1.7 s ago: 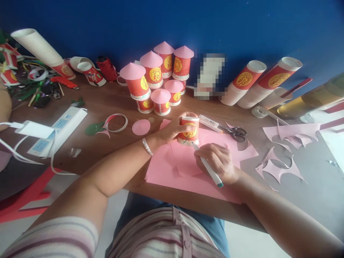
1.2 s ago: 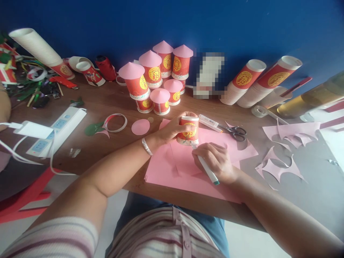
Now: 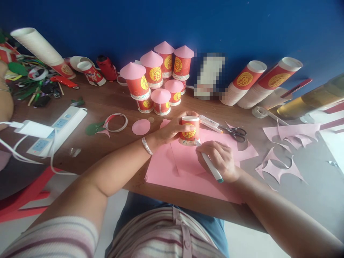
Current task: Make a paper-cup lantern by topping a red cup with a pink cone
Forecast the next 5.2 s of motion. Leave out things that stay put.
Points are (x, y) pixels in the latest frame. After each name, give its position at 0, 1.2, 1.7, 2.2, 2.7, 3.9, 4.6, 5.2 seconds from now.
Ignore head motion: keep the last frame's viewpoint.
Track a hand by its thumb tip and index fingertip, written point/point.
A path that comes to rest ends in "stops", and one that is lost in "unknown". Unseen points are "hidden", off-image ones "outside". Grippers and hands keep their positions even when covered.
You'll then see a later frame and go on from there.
right hand: (200, 150)/(197, 152) (200, 150)/(197, 154) (200, 152)/(197, 155) (200, 149)/(198, 154) (200, 150)/(197, 155) (200, 155)/(195, 160) (197, 156)/(193, 161) (197, 157)/(193, 163)

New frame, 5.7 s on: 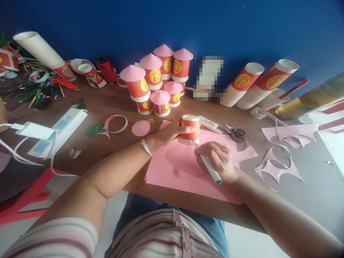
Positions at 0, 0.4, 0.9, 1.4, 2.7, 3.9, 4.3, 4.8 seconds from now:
white marker with green end: (210, 167) (207, 166) (207, 167) (211, 167) (210, 165) (209, 164) (209, 166) (216, 152)
left hand: (198, 130)/(195, 130) (198, 130)/(196, 129) (197, 130)/(195, 129) (196, 130)/(195, 130) (200, 132)/(193, 132) (195, 131)/(202, 118) (195, 130)/(202, 117) (193, 129)/(199, 119)
right hand: (198, 151)/(195, 153) (198, 150)/(195, 153) (198, 151)/(194, 155) (201, 150)/(198, 155) (200, 149)/(195, 152) (200, 148)/(197, 153) (201, 149)/(197, 154) (206, 146)/(200, 144)

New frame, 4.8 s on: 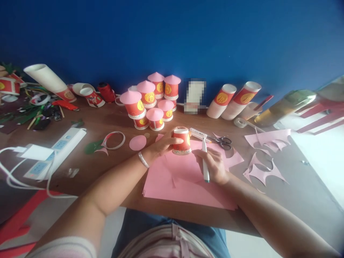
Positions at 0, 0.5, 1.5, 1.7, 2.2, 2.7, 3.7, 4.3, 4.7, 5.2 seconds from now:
white marker with green end: (205, 161) (203, 114) (205, 131) (206, 157) (201, 162) (202, 173) stops
right hand: (198, 156)/(191, 154) (204, 117)/(197, 112) (200, 129)/(195, 121) (198, 149)/(193, 139) (194, 156)/(189, 147) (193, 162)/(190, 161) stops

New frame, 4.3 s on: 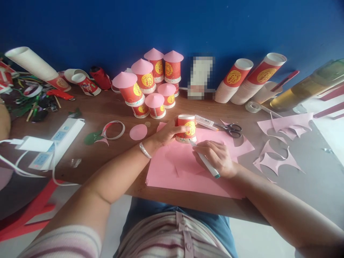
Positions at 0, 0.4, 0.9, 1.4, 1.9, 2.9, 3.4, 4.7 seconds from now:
left hand: (192, 127)/(196, 124) (194, 128)/(196, 126) (195, 128)/(196, 126) (194, 129)/(195, 127) (191, 128)/(194, 125) (191, 129)/(197, 117) (191, 129)/(197, 117) (191, 130)/(197, 122)

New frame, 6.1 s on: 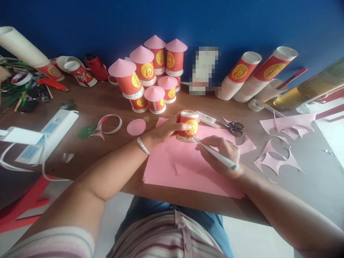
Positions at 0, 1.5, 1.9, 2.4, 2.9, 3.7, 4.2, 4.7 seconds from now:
white marker with green end: (217, 154) (214, 157) (215, 159) (214, 160) (213, 159) (213, 157) (211, 158) (213, 164)
right hand: (200, 144)/(200, 143) (199, 143)/(199, 147) (199, 145)/(200, 149) (199, 147)/(199, 150) (200, 146)/(199, 149) (200, 146)/(200, 149) (199, 146)/(198, 149) (200, 150)/(198, 154)

